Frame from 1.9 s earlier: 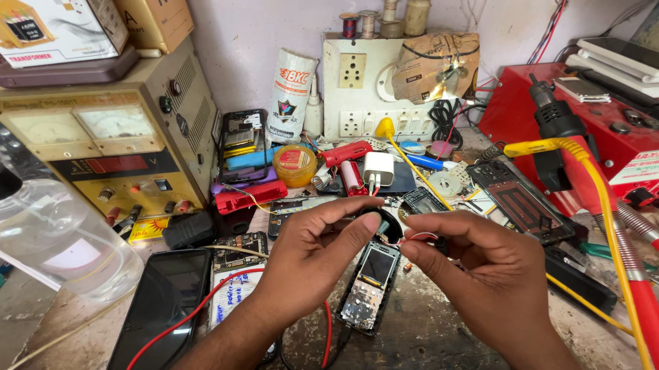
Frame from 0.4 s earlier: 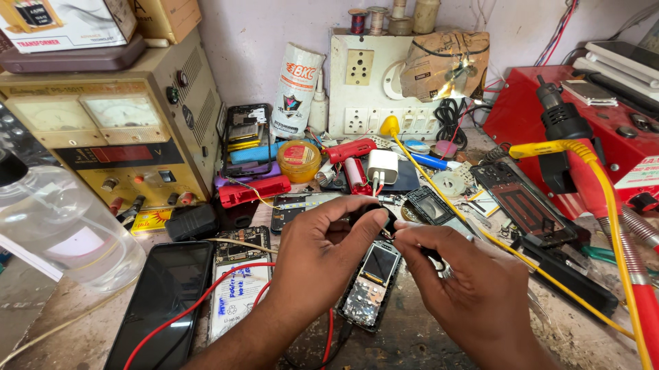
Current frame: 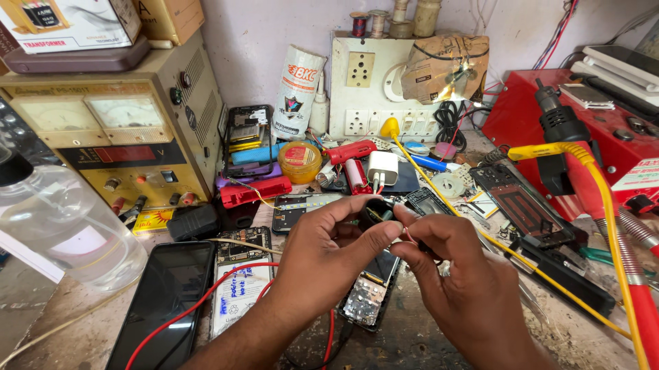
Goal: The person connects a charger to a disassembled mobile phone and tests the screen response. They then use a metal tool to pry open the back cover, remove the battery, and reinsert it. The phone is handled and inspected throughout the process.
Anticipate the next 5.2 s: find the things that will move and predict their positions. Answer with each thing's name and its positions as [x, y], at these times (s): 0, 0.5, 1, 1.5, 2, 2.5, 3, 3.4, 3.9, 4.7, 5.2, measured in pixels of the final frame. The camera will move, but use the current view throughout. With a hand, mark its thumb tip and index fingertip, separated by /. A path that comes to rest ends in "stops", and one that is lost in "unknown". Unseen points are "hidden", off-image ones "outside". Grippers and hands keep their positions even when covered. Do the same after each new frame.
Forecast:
black charger with cable: [376, 215] [372, 213] [382, 212] [385, 214] [385, 214] [384, 218] [374, 218] [361, 210] [385, 229] [384, 241] [382, 241]
black charger end cap: hidden [437, 248] hidden hidden hidden hidden hidden [486, 261] [471, 206] [452, 221] [413, 237]
left hand: [394, 230]/[395, 215] [388, 229]/[375, 188] [395, 235]/[380, 186] [398, 236]/[387, 191] [397, 233]/[386, 190] [396, 236]/[386, 195] [396, 239]/[387, 191] [381, 232]/[374, 189] [401, 262]/[393, 211] [400, 272]/[389, 234] [404, 273]/[386, 234]
right hand: [401, 249]/[421, 226] [406, 256]/[422, 205] [421, 242]/[418, 212] [417, 240]/[418, 224] [416, 240]/[416, 220] [413, 241]/[416, 229] [399, 247]/[393, 235] [487, 251]/[485, 233] [475, 213]/[467, 183] [445, 244]/[439, 197] [423, 260]/[411, 216]

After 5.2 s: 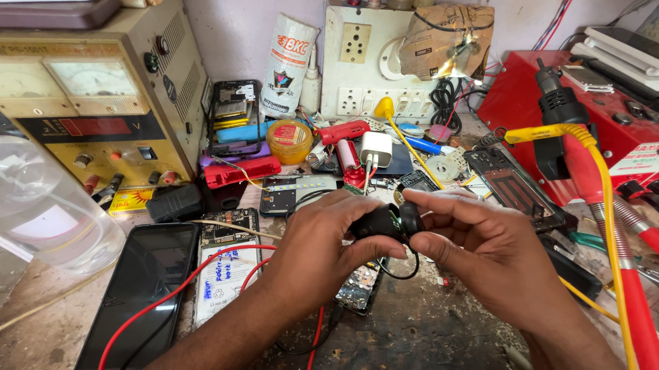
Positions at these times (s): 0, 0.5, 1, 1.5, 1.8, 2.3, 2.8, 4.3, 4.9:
black charger with cable: [379, 223] [383, 224] [381, 231] [383, 233] [383, 229] [359, 229] [361, 230] [372, 230] [354, 197]
black charger end cap: [411, 219] [410, 219] [409, 226] [409, 228] [410, 224] [383, 229] [384, 231] [395, 234] [364, 194]
left hand: [402, 256]/[384, 216] [403, 240]/[394, 233] [403, 237]/[396, 225] [401, 226]/[396, 222] [416, 249]/[393, 233] [396, 232]/[369, 223] [391, 234]/[365, 227] [393, 253]/[369, 207] [381, 197]/[377, 192]
right hand: [421, 243]/[410, 198] [424, 238]/[412, 200] [423, 238]/[410, 206] [422, 242]/[410, 209] [416, 247]/[412, 215] [392, 254]/[384, 211] [390, 259]/[386, 212] [390, 247]/[381, 216] [425, 208]/[388, 201]

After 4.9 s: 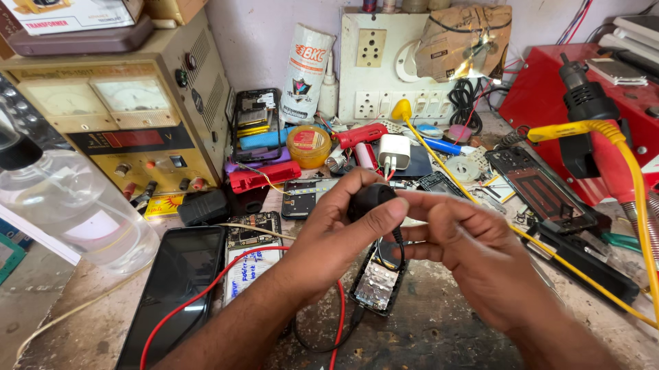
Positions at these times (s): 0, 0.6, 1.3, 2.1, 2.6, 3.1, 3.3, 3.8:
black charger with cable: [371, 203] [388, 228] [387, 215] [398, 210] [434, 140] outside [367, 100] [364, 66]
black charger end cap: [380, 200] [394, 225] [393, 212] [416, 219] [469, 149] hidden hidden hidden
left hand: [396, 203]/[393, 198] [386, 190]/[400, 214] [377, 184]/[388, 200] [415, 247]/[378, 154] [358, 173]/[335, 102] [276, 138]/[282, 133] [230, 109]/[249, 106] [267, 127]/[290, 125]
right hand: [442, 213]/[405, 206] [410, 219]/[398, 210] [399, 238]/[395, 214] [404, 237]/[406, 188] [426, 175]/[447, 126] outside [375, 109]/[369, 114] [368, 77]/[370, 78]

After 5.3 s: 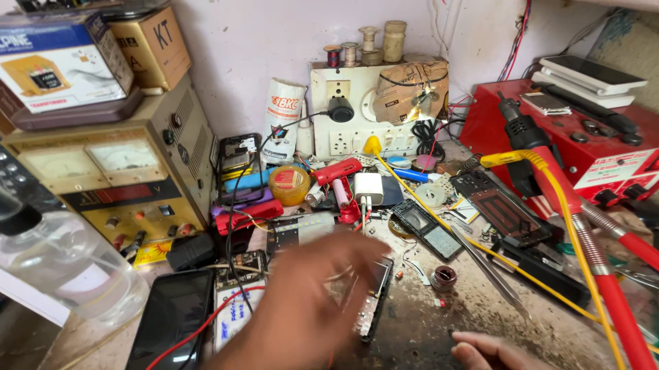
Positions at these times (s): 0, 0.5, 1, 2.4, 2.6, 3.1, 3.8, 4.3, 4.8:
black keypad phone without front cover: [372, 298] [372, 298] [379, 299] [347, 248] [347, 249] [355, 251] [353, 252] [356, 252] [361, 253]
left hand: [347, 246]/[355, 227] [392, 288]/[398, 269] [385, 318]/[354, 296] [347, 267]/[341, 241] [348, 266]/[343, 243] [356, 271]/[351, 244] [354, 275]/[350, 250] [346, 272]/[356, 250] [343, 269]/[360, 253]

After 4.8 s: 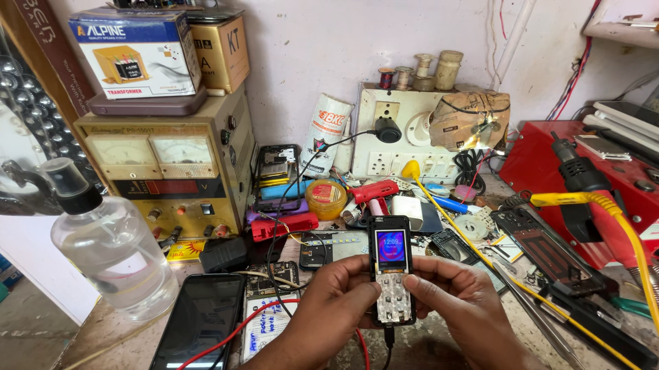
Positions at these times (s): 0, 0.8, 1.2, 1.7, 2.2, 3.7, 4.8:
black keypad phone without front cover: [392, 270] [385, 260] [384, 263] [387, 263] [388, 262] [381, 269] [363, 270]
left hand: [378, 285]/[394, 270] [375, 276]/[390, 258] [373, 278]/[390, 264] [376, 281]/[393, 264] [377, 283]/[393, 267] [381, 270]/[382, 267] [378, 265]/[360, 262]
right hand: [408, 282]/[396, 268] [387, 311]/[378, 266] [386, 312]/[379, 267] [386, 314]/[378, 274] [389, 307]/[380, 274] [400, 294]/[379, 282] [374, 329]/[374, 274]

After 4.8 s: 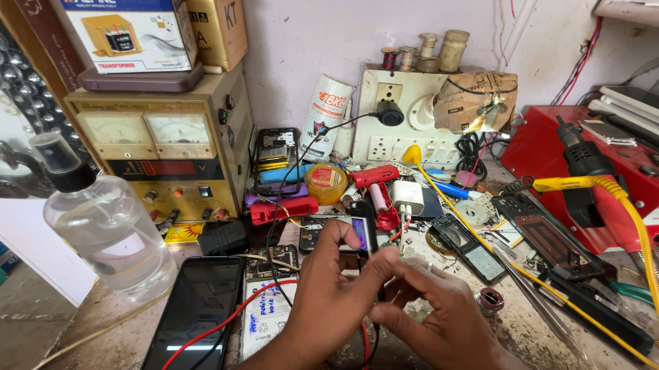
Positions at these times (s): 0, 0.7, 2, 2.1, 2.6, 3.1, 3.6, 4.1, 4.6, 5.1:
black keypad phone without front cover: [368, 252] [381, 275] [327, 228] [356, 237] [398, 253] [416, 275] [382, 261] [402, 289] [447, 307] [461, 320]
metal tweezers: [539, 301] [539, 301] [539, 301] [539, 301] [539, 301] [539, 301] [539, 301] [525, 280] outside outside
left hand: [384, 246]/[364, 244] [369, 241]/[396, 252] [301, 203]/[329, 202] [325, 208]/[354, 208] [394, 265]/[408, 260] [419, 298]/[413, 278] [374, 246]/[393, 246] [383, 244]/[418, 259] [434, 260]/[468, 285] [448, 271]/[473, 296]
right hand: [378, 311]/[378, 256] [367, 343]/[395, 265] [389, 274]/[380, 277] [403, 266]/[392, 258] [406, 271]/[390, 266] [414, 282]/[400, 278] [408, 278]/[401, 253] [542, 305]/[555, 290] [539, 334]/[547, 316] [502, 352]/[512, 343]

